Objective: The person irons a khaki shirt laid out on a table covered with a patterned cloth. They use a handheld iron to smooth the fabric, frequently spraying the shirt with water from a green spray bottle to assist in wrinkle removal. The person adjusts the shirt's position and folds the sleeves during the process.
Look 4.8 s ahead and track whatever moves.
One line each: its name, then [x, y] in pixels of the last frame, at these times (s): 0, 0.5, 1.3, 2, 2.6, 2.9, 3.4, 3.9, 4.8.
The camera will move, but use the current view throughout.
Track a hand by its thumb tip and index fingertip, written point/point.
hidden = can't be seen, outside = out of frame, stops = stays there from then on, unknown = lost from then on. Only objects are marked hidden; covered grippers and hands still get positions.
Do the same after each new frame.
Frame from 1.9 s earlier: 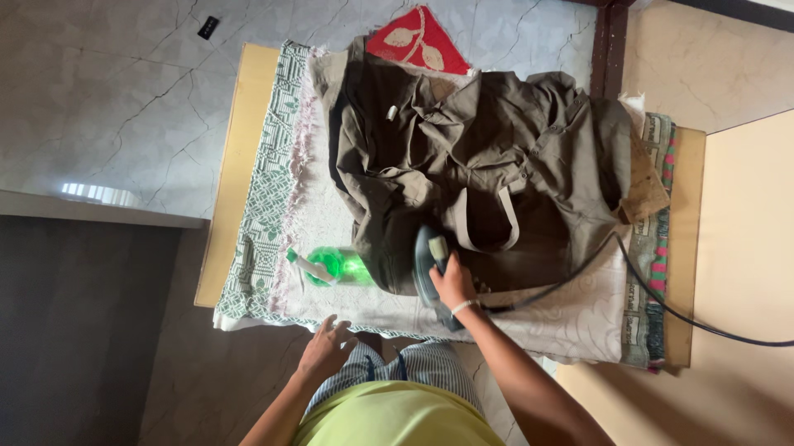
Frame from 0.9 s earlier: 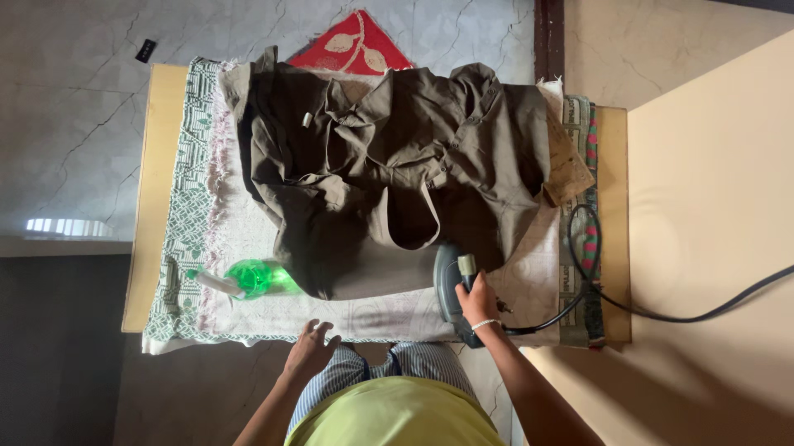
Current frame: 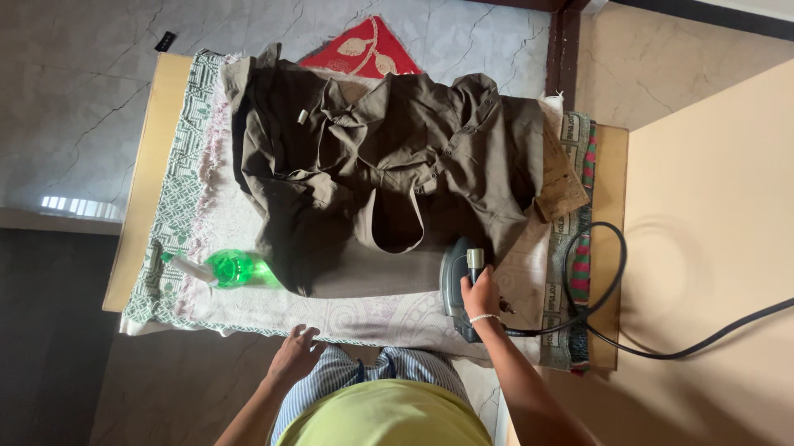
dark grey electric iron: [465, 285] [469, 265] [475, 281] [559, 218] [571, 171] [582, 178] stops
left hand: [325, 344]/[317, 333] [336, 340]/[328, 329] [350, 339]/[344, 332] [350, 335]/[341, 329] [376, 250]/[355, 252] [380, 225]/[362, 228] [363, 240]/[363, 240] [358, 247]/[349, 254] [391, 237]/[375, 240]
right hand: [466, 273]/[481, 268] [472, 255]/[486, 249] [479, 268]/[494, 259] [570, 214]/[581, 212] [555, 154]/[581, 139] [424, 230]/[438, 226] [434, 238]/[437, 238] [450, 230]/[438, 238] [418, 239]/[444, 226]

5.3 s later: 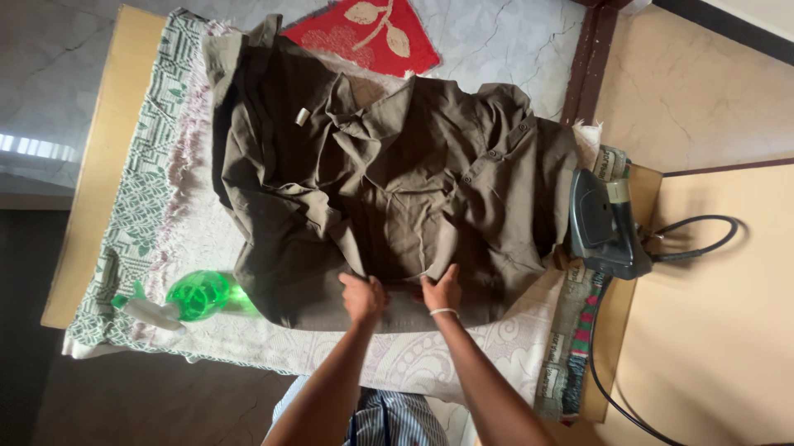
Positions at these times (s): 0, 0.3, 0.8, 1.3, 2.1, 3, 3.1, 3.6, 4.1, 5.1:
khaki shirt: [390, 196] [391, 198] [385, 195] [390, 204] [387, 206] [290, 196] [290, 196] [291, 193] [227, 199] outside
left hand: [376, 279]/[356, 281] [352, 255]/[339, 248] [352, 332]/[339, 299] [308, 331]/[316, 313] [78, 264]/[94, 255] [59, 257]/[45, 233] [87, 237]/[80, 211] [278, 234]/[279, 225] [235, 206]/[235, 176] unknown
right hand: [423, 273]/[449, 262] [438, 256]/[450, 243] [501, 302]/[513, 298] [504, 305]/[504, 314] [501, 329]/[530, 305] [332, 380]/[360, 350] [343, 393]/[372, 365] [339, 443]/[368, 418] [374, 355]/[402, 326] [375, 252]/[391, 245]

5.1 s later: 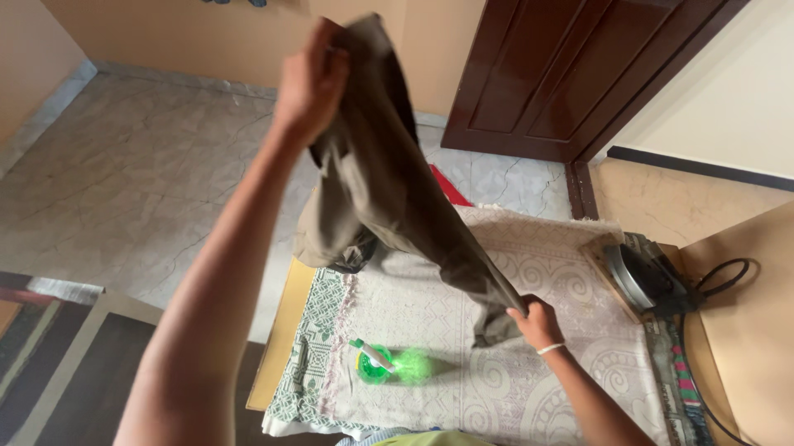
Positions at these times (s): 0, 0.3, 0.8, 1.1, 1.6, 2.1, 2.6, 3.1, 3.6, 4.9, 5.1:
khaki shirt: [385, 186] [324, 182] [335, 213] [353, 162] [352, 167] [361, 228] [388, 138] [377, 247] [387, 239] [393, 246] [392, 250]
left hand: [338, 54]/[337, 33] [193, 34]/[202, 4] [203, 101]/[204, 85] [243, 48]/[242, 43] [175, 120]/[171, 114] [210, 155]/[210, 145] [217, 138]/[213, 138] [281, 311]/[282, 300] [407, 287]/[420, 278] [491, 344]/[482, 308] [477, 322]/[466, 288]
right hand: [509, 310]/[518, 304] [546, 314]/[554, 311] [615, 292]/[620, 287] [670, 217]/[687, 215] [717, 230]/[734, 222] [698, 246]/[706, 244] [743, 217]/[753, 211] [601, 359]/[594, 352] [578, 344]/[581, 337] [590, 340]/[588, 344] [590, 341]/[588, 345]

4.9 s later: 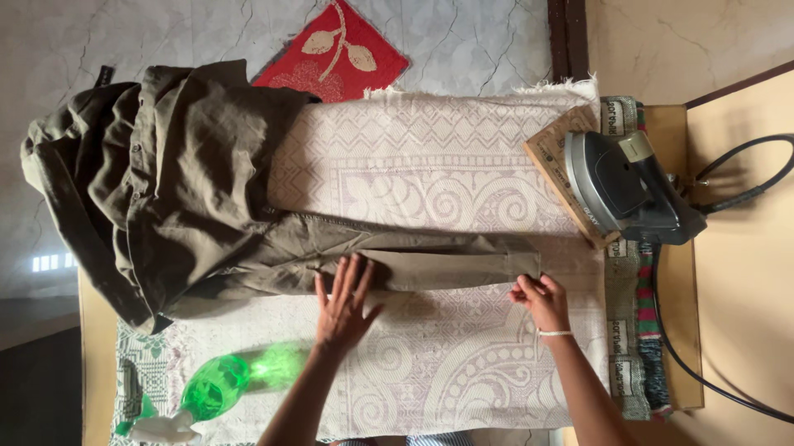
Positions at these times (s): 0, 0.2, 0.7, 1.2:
left hand: [384, 306]/[369, 262] [365, 281]/[344, 239] [357, 312]/[340, 277] [229, 248]/[183, 237]
right hand: [522, 280]/[520, 283] [524, 278]/[523, 281] [521, 269]/[521, 268] [514, 265]/[525, 243]

